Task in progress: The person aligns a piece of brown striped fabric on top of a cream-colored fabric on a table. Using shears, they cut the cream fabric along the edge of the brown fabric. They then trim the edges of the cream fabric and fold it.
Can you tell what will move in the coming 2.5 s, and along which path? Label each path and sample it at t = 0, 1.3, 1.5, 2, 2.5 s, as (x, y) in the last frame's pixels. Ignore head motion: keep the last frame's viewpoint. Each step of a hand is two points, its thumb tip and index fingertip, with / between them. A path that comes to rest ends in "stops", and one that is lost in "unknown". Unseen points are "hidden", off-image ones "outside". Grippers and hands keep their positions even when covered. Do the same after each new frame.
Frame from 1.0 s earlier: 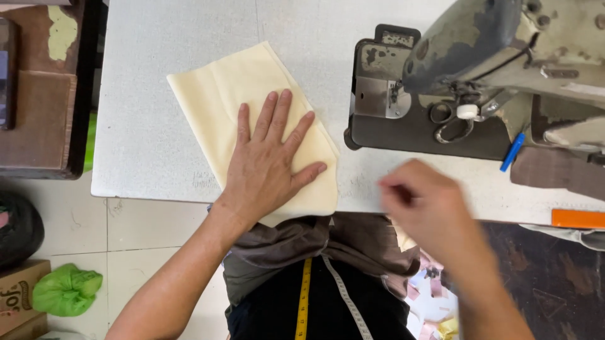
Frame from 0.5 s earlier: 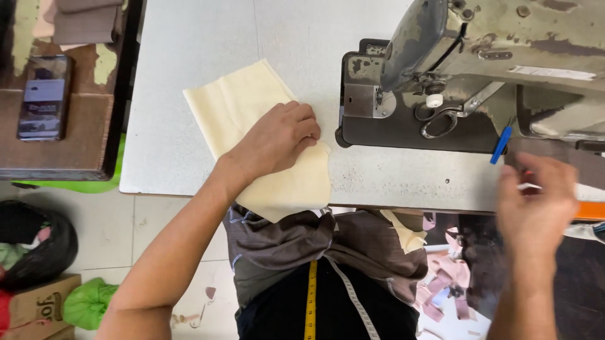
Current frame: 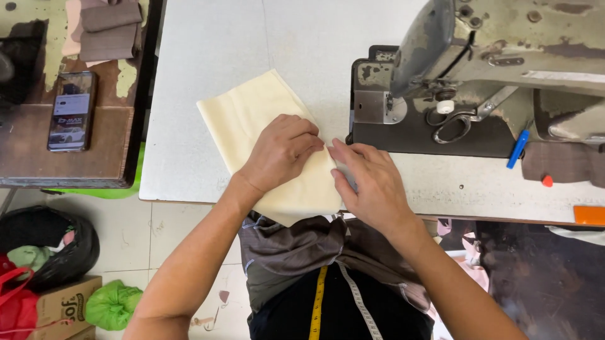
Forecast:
cream-colored fabric: (274, 148) (267, 147) (265, 148) (252, 126) (285, 176)
left hand: (322, 145)/(316, 147) (315, 148)/(316, 142) (313, 146)/(309, 145) (276, 66)/(290, 69) (322, 204)/(324, 157)
right hand: (336, 171)/(331, 144) (327, 146)/(329, 123) (326, 145)/(328, 124) (252, 202)/(244, 193) (376, 263)/(359, 244)

